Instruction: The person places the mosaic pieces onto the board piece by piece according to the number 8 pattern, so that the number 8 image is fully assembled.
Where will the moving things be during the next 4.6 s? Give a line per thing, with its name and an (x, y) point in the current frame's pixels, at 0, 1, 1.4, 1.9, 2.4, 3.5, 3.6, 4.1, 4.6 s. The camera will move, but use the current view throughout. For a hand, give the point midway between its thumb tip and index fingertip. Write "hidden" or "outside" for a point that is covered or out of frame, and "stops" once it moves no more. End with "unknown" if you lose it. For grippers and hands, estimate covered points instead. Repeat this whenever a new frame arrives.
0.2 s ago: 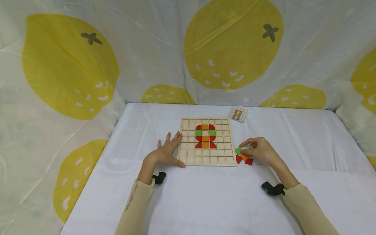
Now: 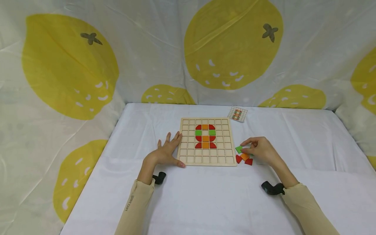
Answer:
green square tile: (239, 149) (241, 145) (225, 146) (215, 151) stops
right hand: (236, 149) (239, 147) (222, 148) (212, 153) (211, 153) (240, 155) (239, 156) (236, 161) (234, 161)

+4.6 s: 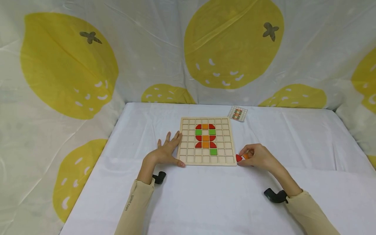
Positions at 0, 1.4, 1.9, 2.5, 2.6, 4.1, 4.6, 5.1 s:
red quarter-circle tile: (239, 158) (238, 152) (239, 152) (241, 153) (241, 153) (216, 158) stops
right hand: (234, 161) (234, 154) (234, 154) (237, 155) (237, 155) (211, 159) (211, 158) (237, 153)

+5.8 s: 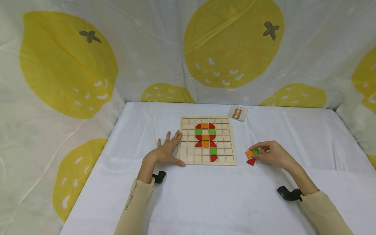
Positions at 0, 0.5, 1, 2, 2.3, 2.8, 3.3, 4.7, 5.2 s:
orange square tile: (249, 154) (249, 151) (224, 153) (207, 158) stops
red quarter-circle tile: (251, 162) (251, 162) (251, 162) (251, 162) (251, 162) (251, 162) (251, 162) (246, 157) (245, 155)
right hand: (246, 155) (247, 152) (221, 156) (204, 160) (203, 160) (227, 153) (248, 162) (242, 160) (244, 158)

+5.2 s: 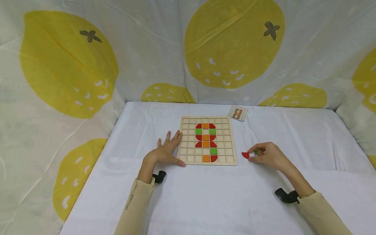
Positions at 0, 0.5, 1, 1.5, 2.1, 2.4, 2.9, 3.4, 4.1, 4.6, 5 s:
red quarter-circle tile: (246, 155) (222, 154) (201, 157) stops
right hand: (244, 158) (221, 157) (198, 160) (196, 160) (196, 160) (197, 160) (200, 159) (235, 153) (253, 153) stops

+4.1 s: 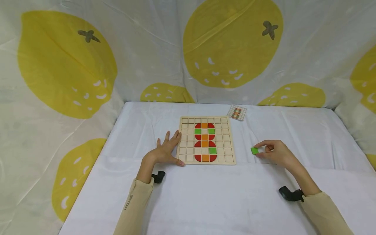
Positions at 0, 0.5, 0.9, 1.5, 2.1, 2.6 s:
green square tile: (254, 151) (253, 150) (252, 151) (251, 151) (231, 148) (203, 150)
right hand: (251, 152) (251, 152) (251, 151) (249, 154) (228, 150) (198, 152)

